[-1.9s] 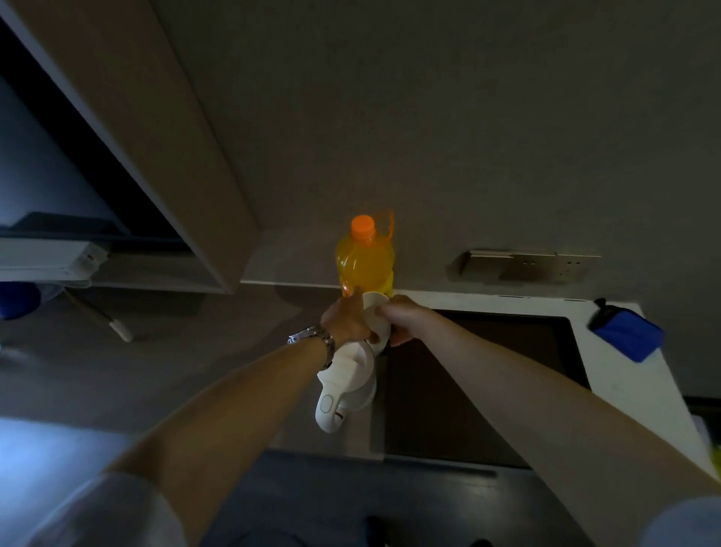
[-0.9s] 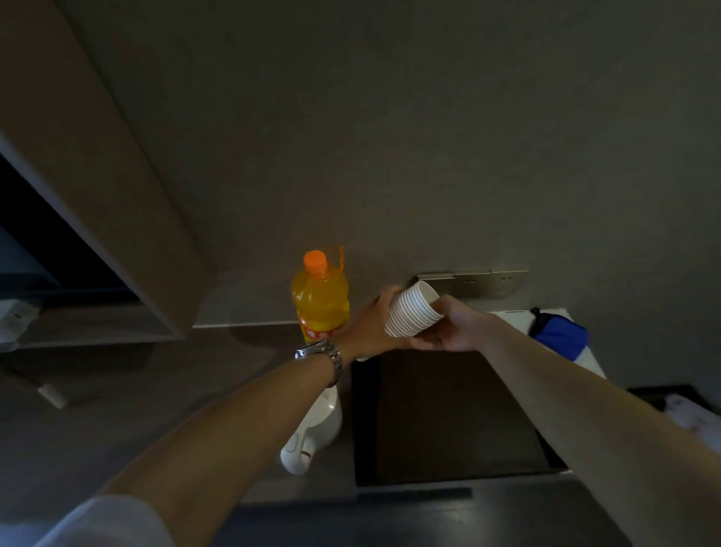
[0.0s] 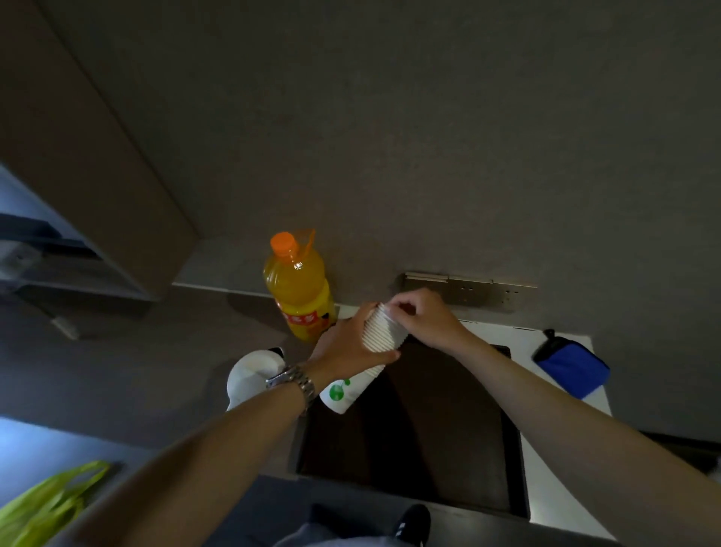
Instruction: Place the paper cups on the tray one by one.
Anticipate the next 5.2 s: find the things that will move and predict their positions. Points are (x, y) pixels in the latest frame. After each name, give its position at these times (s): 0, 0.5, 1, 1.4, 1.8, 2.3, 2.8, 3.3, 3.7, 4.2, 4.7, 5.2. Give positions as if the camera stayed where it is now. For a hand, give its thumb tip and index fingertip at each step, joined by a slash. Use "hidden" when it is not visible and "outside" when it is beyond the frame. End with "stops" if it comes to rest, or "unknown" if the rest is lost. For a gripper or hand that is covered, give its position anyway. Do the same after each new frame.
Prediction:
stack of paper cups: (363, 360) (323, 388) (321, 397) (309, 385) (300, 369) (279, 333) (305, 337) (293, 345) (296, 344) (295, 345) (297, 351) (308, 354)
white paper cup: hidden (349, 338) (348, 329) (340, 322) (353, 329) (347, 336) (347, 336) (347, 336) (347, 336) (347, 336) hidden hidden
white paper cup: hidden hidden hidden hidden hidden hidden (351, 301) (386, 333) (380, 334) (380, 334) (378, 342) (378, 342)
left hand: (401, 354)/(381, 302) (359, 376)/(342, 334) (354, 375)/(329, 340) (342, 360)/(316, 320) (333, 344)/(307, 314) (319, 323)/(308, 280) (340, 341)/(340, 293) (331, 347)/(327, 299) (334, 343)/(330, 298) (336, 347)/(330, 301) (338, 353)/(331, 303) (351, 357)/(343, 304)
right hand: (385, 307)/(383, 318) (346, 327)/(351, 341) (351, 324)/(357, 332) (340, 341)/(344, 343) (342, 345)/(354, 345) (333, 277)/(331, 294) (362, 295)/(359, 296) (388, 329)/(392, 332) (383, 360)/(385, 359) (381, 360)/(381, 355) (363, 323)/(367, 332) (359, 313)/(355, 320)

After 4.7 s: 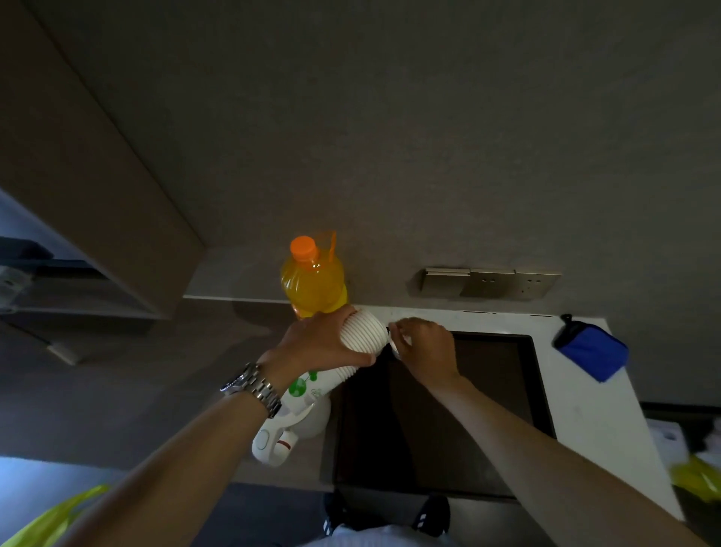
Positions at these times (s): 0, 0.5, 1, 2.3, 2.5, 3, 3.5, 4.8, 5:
stack of paper cups: (329, 361) (341, 363) (349, 367) (353, 363) (354, 364) (364, 366) (371, 369) stops
white paper cup: hidden (389, 325) (455, 329) hidden hidden (444, 343) stops
white paper cup: hidden hidden hidden (398, 329) (399, 331) (450, 313) (492, 336) (486, 343) (486, 343)
left hand: (375, 360)/(358, 308) (390, 363)/(371, 307) (395, 363)/(375, 310) (402, 361)/(381, 312) (404, 363)/(383, 313) (411, 364)/(390, 318) (420, 364)/(396, 318) (424, 367)/(401, 328) (422, 371)/(400, 333)
right hand: (391, 325)/(395, 334) (392, 317)/(388, 324) (452, 333)/(455, 337) (397, 317)/(392, 330) (403, 324)/(394, 326) (467, 297)/(464, 310) (484, 340)/(488, 347) (422, 329)/(415, 333) (419, 340)/(413, 338)

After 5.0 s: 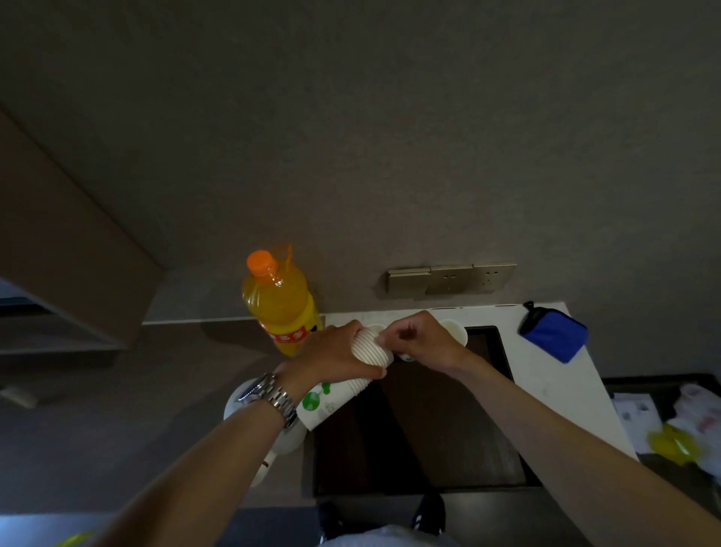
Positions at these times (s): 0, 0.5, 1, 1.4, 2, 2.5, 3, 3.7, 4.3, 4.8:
stack of paper cups: (341, 378) (338, 381) (359, 378) (364, 374) (364, 374) (352, 389) (335, 403) (318, 419) (298, 422) (279, 415)
white paper cup: (382, 341) (427, 308) (500, 322) (488, 330) (482, 335) stops
white paper cup: hidden hidden hidden hidden hidden hidden (371, 364) (377, 362) (344, 370) (341, 377)
left hand: (387, 371)/(365, 336) (383, 371)/(361, 326) (406, 370)/(380, 326) (413, 367)/(385, 326) (413, 365)/(387, 328) (400, 382)/(373, 344) (386, 392)/(359, 357) (370, 402)/(346, 368) (347, 400)/(325, 376) (317, 377)/(290, 357)
right hand: (382, 341)/(376, 340) (442, 291)/(440, 301) (493, 326)/(499, 332) (481, 347)/(486, 350) (481, 366)/(485, 361) (417, 336)/(418, 343) (378, 362)/(372, 364) (380, 371)/(384, 378) (351, 404)/(355, 405) (351, 405)/(347, 404)

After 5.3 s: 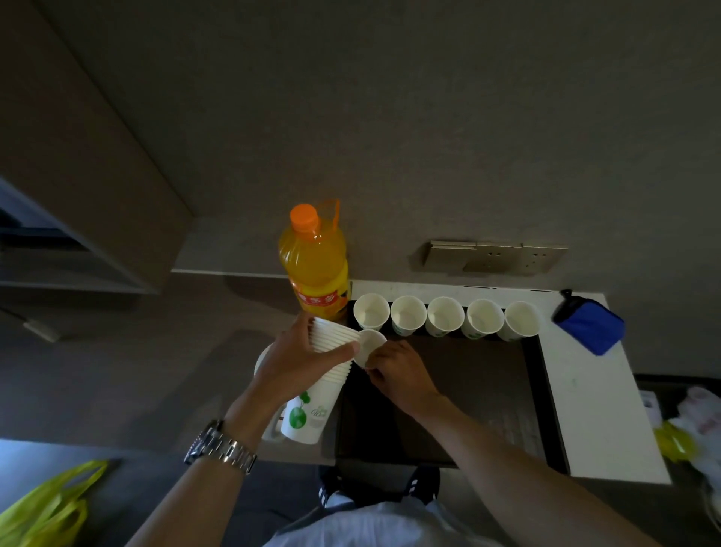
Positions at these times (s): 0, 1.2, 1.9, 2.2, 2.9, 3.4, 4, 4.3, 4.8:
stack of paper cups: (319, 381) (334, 385) (333, 382) (333, 379) (335, 383) (349, 387) (359, 386) stops
white paper cup: hidden (416, 325) (409, 347) (411, 347) (417, 350) (422, 353) stops
white paper cup: hidden hidden hidden hidden (374, 339) (417, 328) (465, 354) (460, 353) (459, 352)
left hand: (358, 345)/(329, 323) (378, 359)/(349, 332) (379, 352)/(347, 331) (380, 352)/(348, 327) (390, 361)/(356, 332) (404, 366)/(369, 334) (414, 364)/(377, 330) (413, 365)/(375, 334) (418, 366)/(382, 333)
right hand: (374, 373)/(371, 369) (427, 316)/(427, 317) (414, 382)/(419, 383) (408, 380)/(416, 377) (363, 332)/(362, 338) (425, 305)/(422, 316) (448, 373)/(458, 374) (447, 382)/(456, 379) (439, 372)/(444, 368)

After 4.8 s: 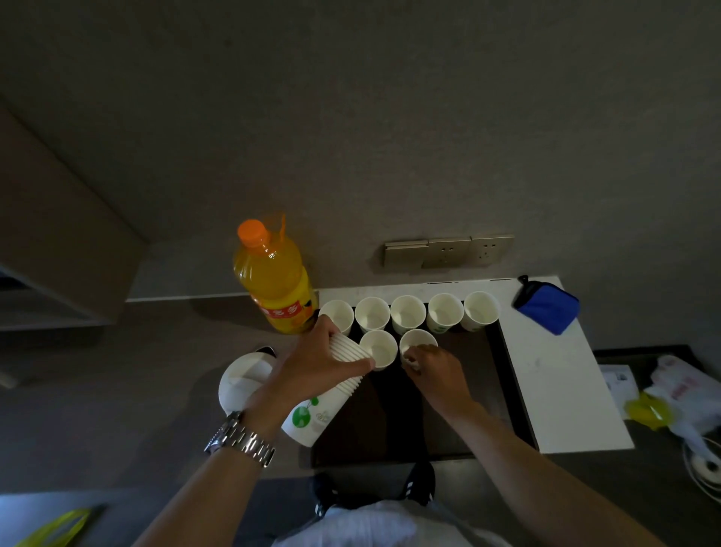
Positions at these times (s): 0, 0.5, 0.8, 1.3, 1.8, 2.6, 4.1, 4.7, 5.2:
stack of paper cups: (324, 389) (326, 389) (324, 389) (327, 394) (341, 392) (336, 389) (339, 382) (360, 381) (392, 377)
white paper cup: hidden hidden (357, 344) (407, 319) (463, 337) (454, 342) stops
white paper cup: hidden hidden hidden hidden hidden hidden (375, 338) (504, 329) (503, 343)
left hand: (375, 363)/(340, 336) (379, 369)/(346, 338) (378, 370)/(346, 340) (380, 374)/(347, 348) (393, 371)/(360, 346) (388, 364)/(355, 342) (395, 367)/(364, 332) (415, 369)/(386, 338) (448, 365)/(419, 334)
right hand: (407, 368)/(411, 364) (358, 324)/(362, 349) (351, 336)/(354, 348) (425, 294)/(426, 304) (459, 341)/(469, 340) (447, 369)/(449, 361) (384, 329)/(385, 349) (505, 335)/(516, 340) (496, 361)/(501, 359)

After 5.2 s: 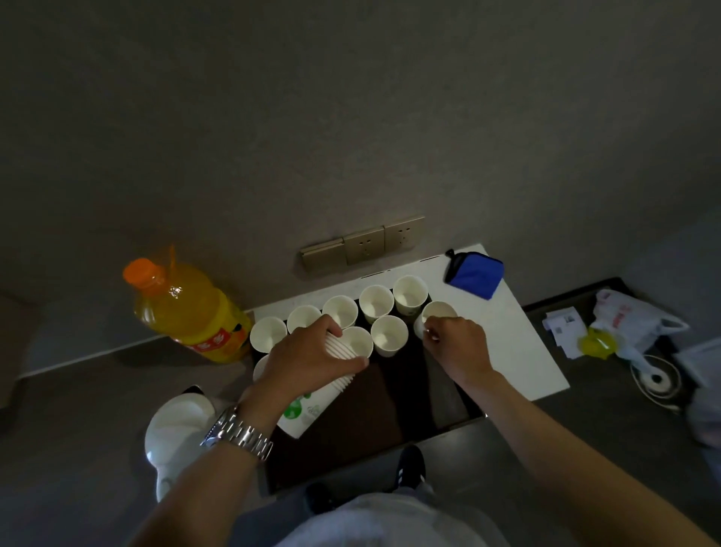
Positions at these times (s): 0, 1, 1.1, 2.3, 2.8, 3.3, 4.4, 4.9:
stack of paper cups: (318, 386) (325, 384) (323, 384) (265, 426) (232, 460) (212, 480) (229, 471) (235, 471)
white paper cup: hidden hidden hidden (325, 350) (292, 398) (279, 408) hidden hidden
white paper cup: hidden hidden hidden hidden hidden hidden (256, 421) (280, 412)
left hand: (370, 359)/(341, 335) (380, 357)/(347, 329) (377, 358)/(342, 328) (311, 393)/(270, 371) (277, 429)/(238, 401) (259, 443)/(223, 418) (278, 443)/(237, 409) (287, 445)/(246, 413)
right hand: (428, 340)/(432, 337) (418, 329)/(422, 328) (397, 321)/(401, 327) (337, 327)/(333, 337) (294, 424)/(307, 435) (298, 452)/(291, 449) (256, 402)/(266, 431) (289, 389)/(290, 406)

